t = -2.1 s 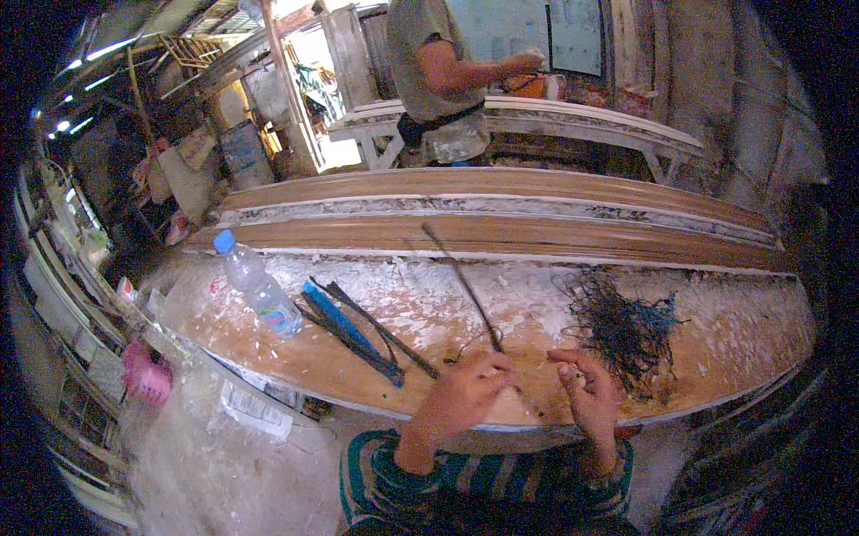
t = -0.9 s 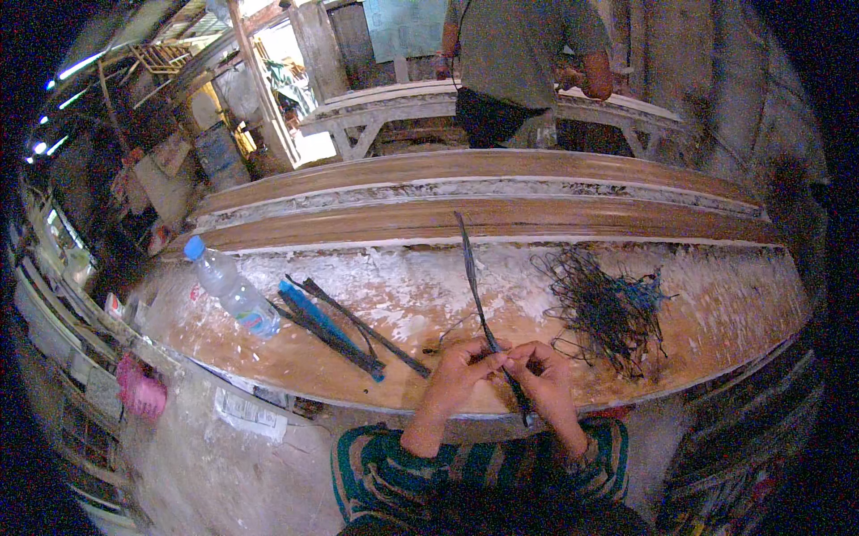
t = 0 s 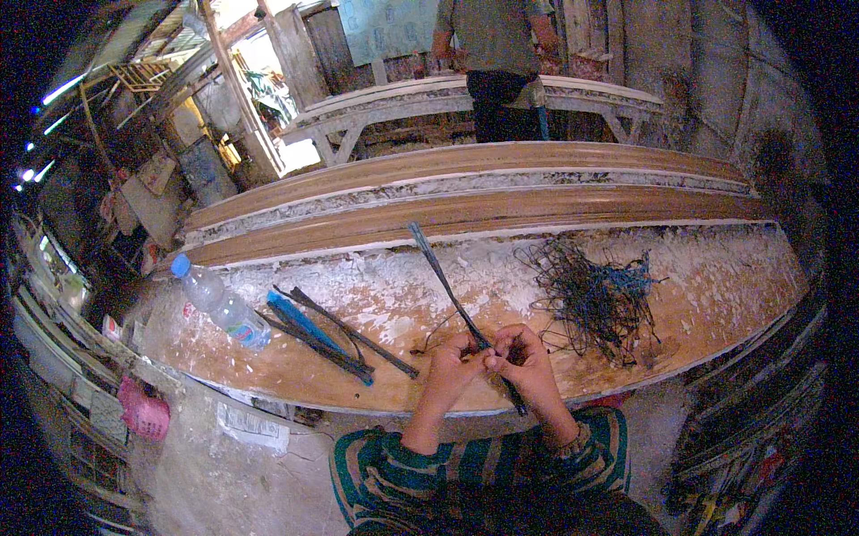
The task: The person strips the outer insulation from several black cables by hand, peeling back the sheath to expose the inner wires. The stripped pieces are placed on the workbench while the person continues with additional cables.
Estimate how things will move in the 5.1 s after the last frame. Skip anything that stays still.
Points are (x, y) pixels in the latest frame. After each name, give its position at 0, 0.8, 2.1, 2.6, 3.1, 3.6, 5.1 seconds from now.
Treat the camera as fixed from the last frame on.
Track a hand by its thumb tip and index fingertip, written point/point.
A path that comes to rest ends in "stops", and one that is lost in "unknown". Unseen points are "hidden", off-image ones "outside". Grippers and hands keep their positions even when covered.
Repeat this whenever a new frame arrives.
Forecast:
wide black plastic strip: (474, 332) (488, 333) (488, 337) (480, 336) (470, 352) (486, 345) (481, 339)
right hand: (488, 356)/(496, 346) (502, 349)/(501, 350) (488, 369)/(490, 367) (488, 362)/(502, 365) (487, 357)/(494, 359) (495, 351)/(503, 352) (496, 349)/(499, 351)

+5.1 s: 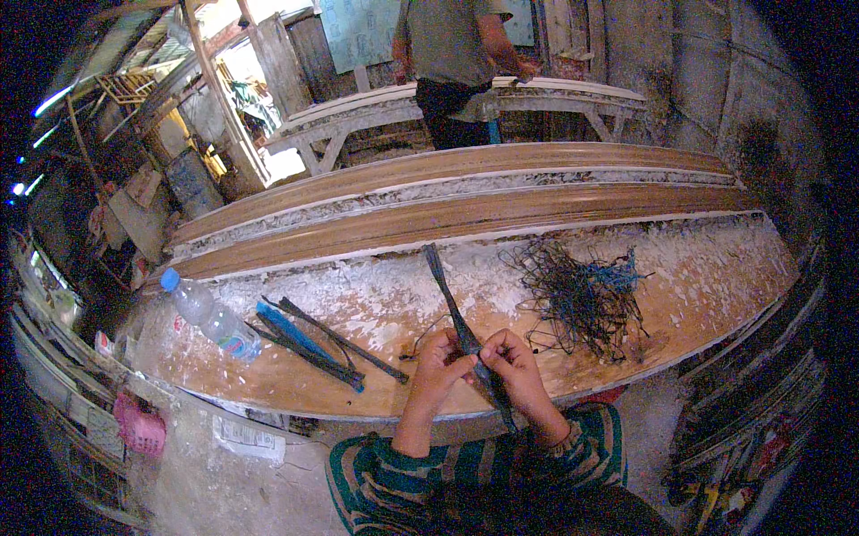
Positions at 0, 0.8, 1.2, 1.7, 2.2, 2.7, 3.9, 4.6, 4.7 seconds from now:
wide black plastic strip: (468, 342) (469, 341) (470, 342) (475, 344) (474, 346) (481, 348) (478, 363) stops

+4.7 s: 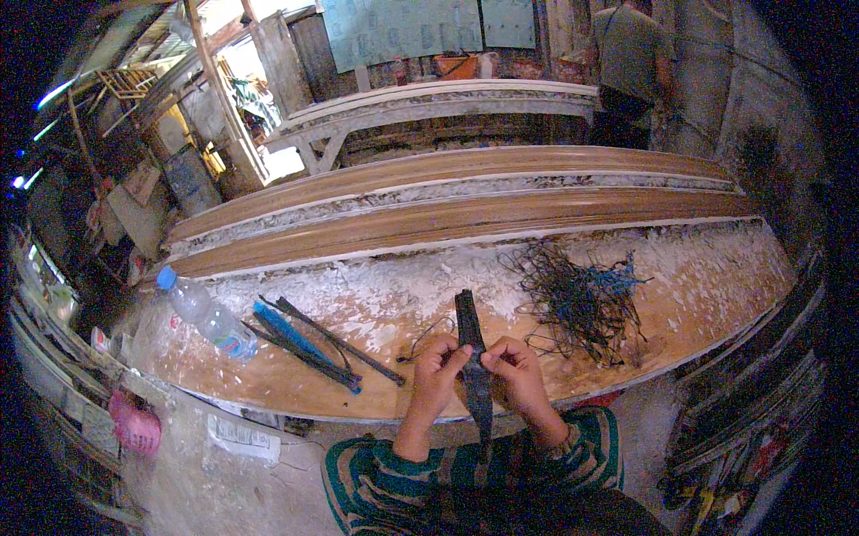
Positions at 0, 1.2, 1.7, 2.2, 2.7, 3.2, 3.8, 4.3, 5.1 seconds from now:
wide black plastic strip: (475, 366) (484, 369) (483, 375) (483, 382) (480, 389) (470, 381) (485, 377) (471, 350) (455, 348)
left hand: (469, 347)/(460, 355) (481, 362)/(476, 372) (478, 354)/(475, 357) (475, 351)/(470, 360) (474, 349)/(466, 357) (447, 335)/(449, 342) (470, 348)/(467, 358) (461, 342)/(457, 346) (440, 334)/(441, 336)
right hand: (483, 356)/(490, 364) (489, 351)/(493, 349) (492, 349)/(497, 358) (489, 351)/(495, 357) (484, 358)/(491, 366) (471, 367)/(481, 373) (488, 351)/(493, 361) (475, 361)/(485, 366) (468, 371)/(476, 368)

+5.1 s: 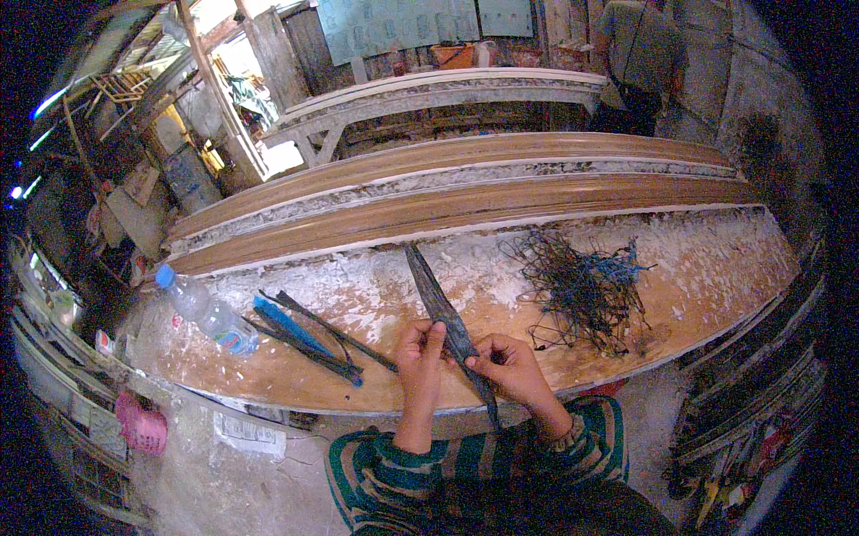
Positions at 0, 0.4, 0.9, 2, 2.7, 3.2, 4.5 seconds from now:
wide black plastic strip: (456, 338) (472, 317) (456, 306) (467, 289) (454, 283) (450, 282) (476, 275)
left hand: (441, 324)/(442, 326) (477, 340)/(471, 333) (462, 334)/(455, 324) (480, 345)/(475, 327) (468, 344)/(466, 336) (471, 346)/(467, 335) (472, 344)/(470, 330)
right hand: (470, 361)/(478, 358) (483, 344)/(489, 348) (477, 349)/(480, 345) (485, 343)/(485, 333) (478, 350)/(479, 339) (483, 350)/(484, 341) (487, 339)/(490, 337)

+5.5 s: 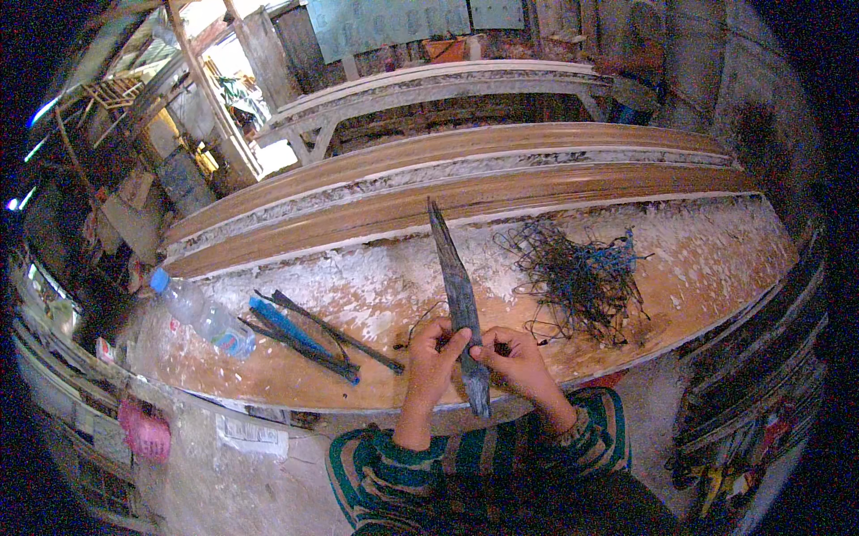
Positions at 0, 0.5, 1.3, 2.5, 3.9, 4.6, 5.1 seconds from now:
wide black plastic strip: (460, 306) (476, 325) (462, 327) (477, 328) (253, 378) (473, 335) (489, 342)
thin black plastic strand: hidden hidden hidden hidden (517, 345) (502, 324) (502, 324)
left hand: (467, 330)/(462, 335) (472, 336)/(466, 347) (471, 335)/(469, 332) (481, 356)/(481, 348) (230, 375)/(231, 359) (480, 355)/(473, 339) (487, 361)/(483, 354)
right hand: (474, 348)/(482, 354) (481, 339)/(488, 344) (476, 344)/(485, 352) (493, 358)/(500, 355) (522, 326)/(524, 323) (491, 353)/(485, 348) (495, 356)/(498, 358)

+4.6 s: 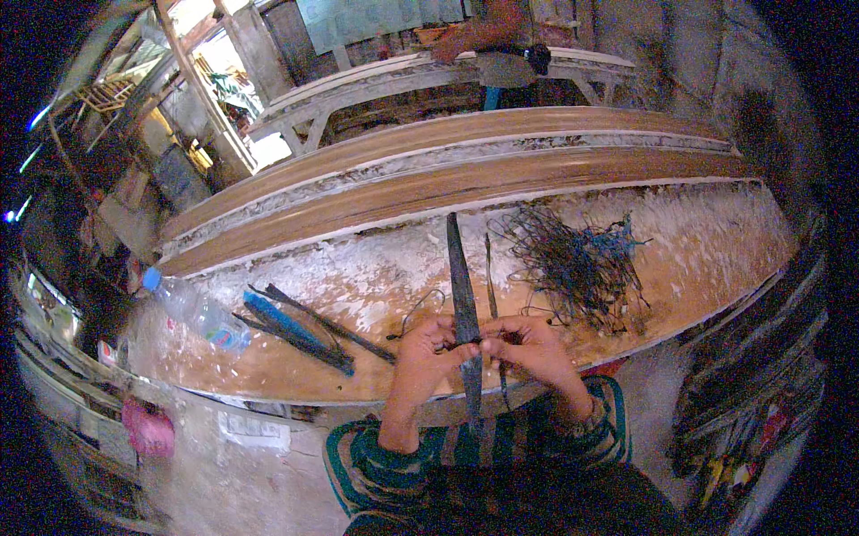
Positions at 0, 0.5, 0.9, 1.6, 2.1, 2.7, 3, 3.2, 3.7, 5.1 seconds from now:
wide black plastic strip: (467, 324) (484, 331) (483, 341) (372, 333) (263, 351) (472, 337) (478, 342) (480, 347) (481, 343) (483, 337)
thin black plastic strand: hidden hidden hidden (485, 319) (512, 325) (496, 311) stops
left hand: (474, 344)/(467, 328) (482, 351)/(477, 343) (477, 345)/(472, 337) (346, 332)/(341, 319) (258, 347)/(261, 346) (466, 336)/(466, 331) (470, 339)/(470, 335) (473, 343)/(471, 339) (478, 348)/(472, 341) (477, 351)/(479, 348)
right hand: (486, 343)/(480, 337) (490, 346)/(494, 348) (492, 348)/(498, 344) (510, 329)/(514, 323) (519, 314)/(523, 308) (486, 337)/(483, 327) (481, 345)/(482, 344) (487, 345)/(490, 348) (487, 354)/(497, 352) (488, 349)/(491, 347)

